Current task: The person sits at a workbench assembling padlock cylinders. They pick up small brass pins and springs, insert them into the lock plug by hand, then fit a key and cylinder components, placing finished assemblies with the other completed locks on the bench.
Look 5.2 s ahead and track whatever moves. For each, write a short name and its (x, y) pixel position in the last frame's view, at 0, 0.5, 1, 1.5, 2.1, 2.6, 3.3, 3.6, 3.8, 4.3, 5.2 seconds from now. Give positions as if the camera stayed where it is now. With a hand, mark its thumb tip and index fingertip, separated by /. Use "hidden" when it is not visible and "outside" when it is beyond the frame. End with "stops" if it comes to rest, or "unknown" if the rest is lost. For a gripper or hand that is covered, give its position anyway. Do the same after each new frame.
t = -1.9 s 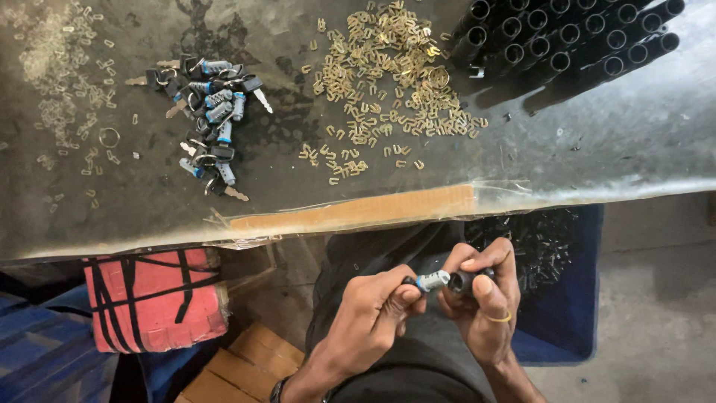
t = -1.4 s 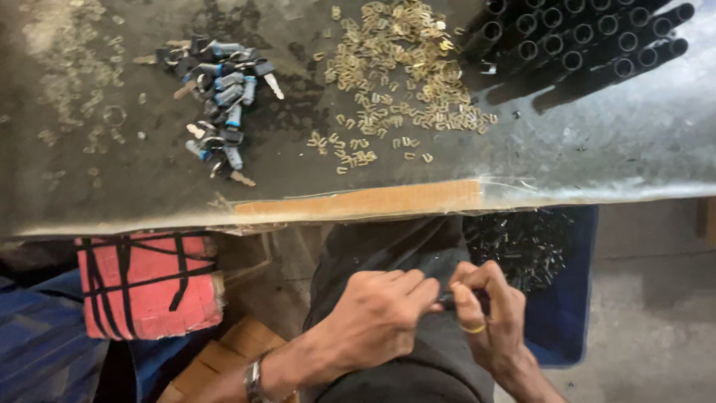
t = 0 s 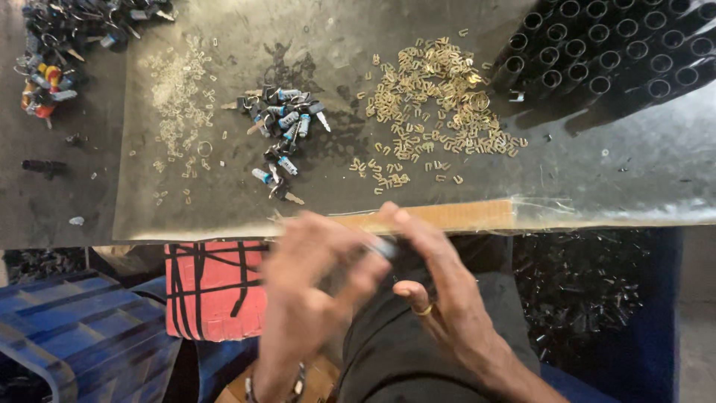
silver and blue lock plug with key: (380, 247) (453, 274) (451, 274) (455, 276) (458, 275) (460, 275) (465, 297) (437, 287) (429, 290) (436, 266) (472, 302)
black tubular lock housing: hidden hidden hidden hidden hidden hidden hidden hidden hidden (596, 267) (501, 305)
small brass U-shaped clip: hidden hidden (417, 266) (444, 271) (446, 269) (453, 272) hidden hidden hidden hidden hidden
left hand: (371, 256)/(357, 231) (389, 243)/(373, 213) (411, 271)/(406, 259) (433, 277)/(433, 267) (437, 277)/(436, 264) (443, 277)/(437, 267) (460, 299)/(460, 281) (433, 291)/(436, 281) (425, 293)/(428, 286) (421, 268)/(453, 251) (458, 309)/(444, 317)
right hand: (403, 285)/(402, 247) (455, 276)/(437, 282) (461, 281)/(436, 265) (463, 282)/(456, 288) (468, 283)/(462, 287) (469, 283)/(466, 287) (467, 305)/(475, 300) (565, 202)/(578, 191) (591, 102)/(629, 84) (605, 276)/(622, 251) (521, 288)/(517, 289)

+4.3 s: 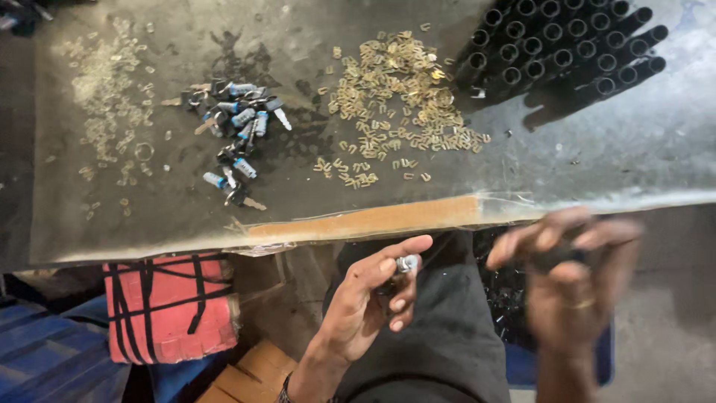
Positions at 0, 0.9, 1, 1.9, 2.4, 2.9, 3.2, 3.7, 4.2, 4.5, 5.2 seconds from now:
silver and blue lock plug with key: (405, 265) (442, 298) (442, 298) hidden hidden hidden hidden hidden hidden hidden hidden
black tubular lock housing: (556, 257) (469, 298) (469, 298) hidden hidden hidden hidden hidden hidden hidden hidden
silver and blue lock plug with key: (243, 118) (243, 118) (243, 118) (244, 121) (245, 123) (359, 234) (419, 289) (436, 277) (443, 268) stops
left hand: (390, 268)/(420, 248) (428, 306)/(415, 316) (430, 309)/(414, 314) (267, 146)/(252, 132) (239, 125)/(229, 117) (345, 244)/(337, 223) (345, 214)/(337, 187) (395, 233)/(377, 183) (402, 246)/(401, 230) (404, 265)/(405, 253) (416, 272)/(413, 259)
right hand: (565, 266)/(577, 241) (486, 280)/(482, 281) (486, 281)/(483, 283) (571, 276)/(577, 270) (478, 274)/(470, 260) (388, 273)/(392, 237) (420, 293)/(399, 294) (439, 282)/(418, 284) (450, 275)/(422, 267) (447, 271)/(429, 262) (451, 271)/(440, 274)

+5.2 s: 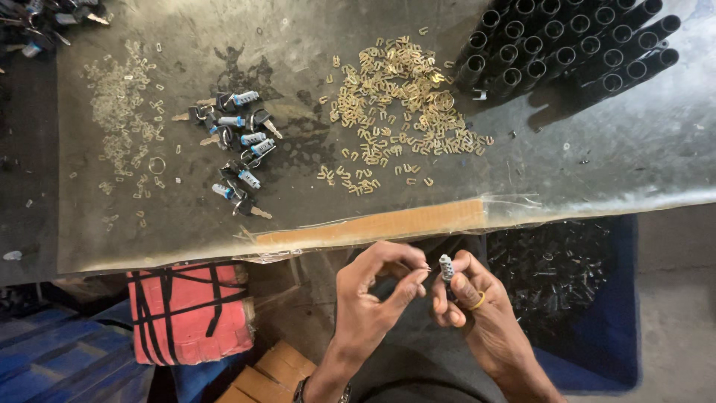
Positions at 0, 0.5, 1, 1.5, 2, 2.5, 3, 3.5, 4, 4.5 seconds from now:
silver and blue lock plug with key: (446, 270) (445, 273) (446, 306) (417, 300) (419, 260) (426, 275) (450, 284) (465, 301) hidden hidden
black tubular lock housing: hidden hidden hidden hidden (625, 173) (519, 265) (494, 287) (499, 303) (555, 315) hidden
left hand: (423, 276)/(419, 263) (430, 278)/(427, 266) (444, 312)/(444, 292) (418, 306)/(415, 295) (417, 264)/(429, 258) (410, 280)/(439, 282) (433, 288)/(441, 316) (445, 312)/(433, 310) (396, 264)/(401, 247) (263, 164)/(254, 153)
right hand: (460, 275)/(449, 277) (454, 283)/(451, 285) (449, 315)/(462, 290) (595, 79)/(638, 89) (649, 180)/(657, 166) (513, 270)/(524, 245) (527, 288)/(514, 271) (494, 289)/(493, 287) (569, 290)/(565, 292) (508, 278)/(507, 263)

